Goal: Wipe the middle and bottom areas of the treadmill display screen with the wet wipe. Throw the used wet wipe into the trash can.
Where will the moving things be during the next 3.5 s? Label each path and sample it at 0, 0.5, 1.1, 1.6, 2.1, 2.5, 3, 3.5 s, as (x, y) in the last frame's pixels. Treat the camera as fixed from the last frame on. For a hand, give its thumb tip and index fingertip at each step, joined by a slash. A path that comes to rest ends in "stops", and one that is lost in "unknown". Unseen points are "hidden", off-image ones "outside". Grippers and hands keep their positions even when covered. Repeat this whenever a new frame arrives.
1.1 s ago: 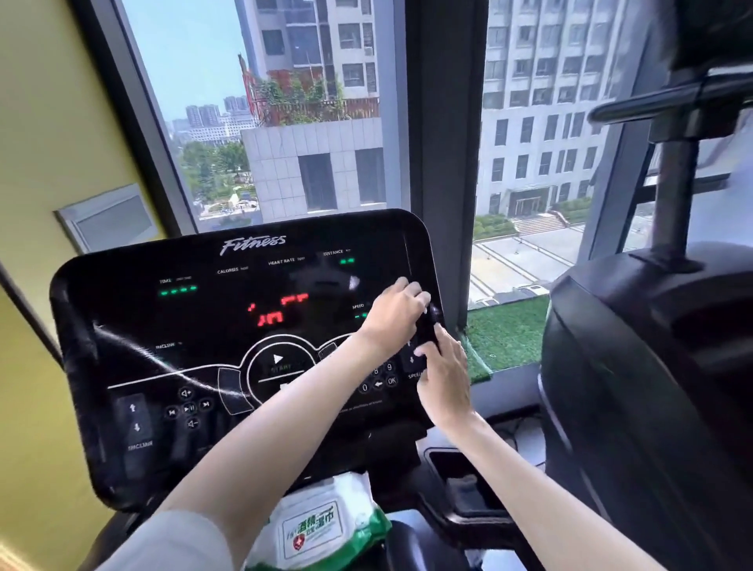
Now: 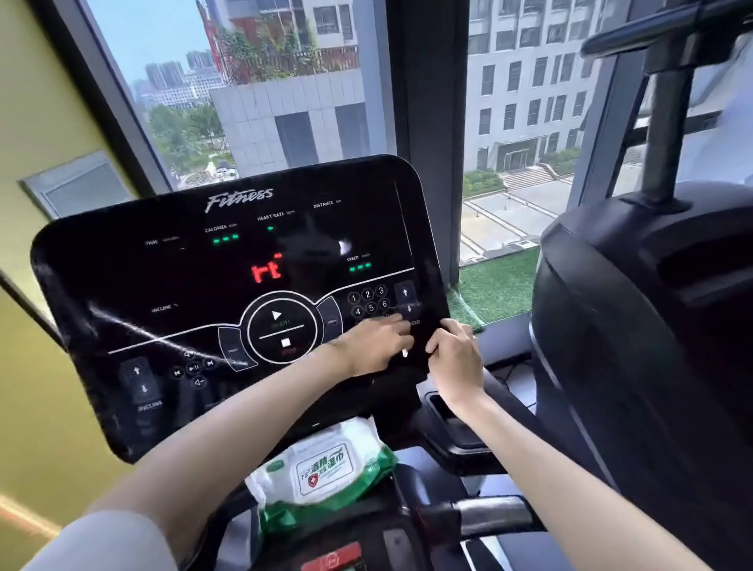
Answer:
white wet wipe: (405, 351) (326, 322) (154, 300) (214, 344) (194, 393) (277, 425) outside hidden
left hand: (384, 345)/(401, 349) (305, 342)/(323, 332) (170, 312)/(173, 298) (211, 350)/(218, 341) (196, 397)/(184, 384) (273, 437)/(264, 431) outside unknown
right hand: (446, 354)/(429, 354) (399, 368)/(381, 342) (380, 372)/(360, 354) (325, 366)/(305, 363) (232, 410)/(233, 401) (271, 449)/(278, 452) outside unknown

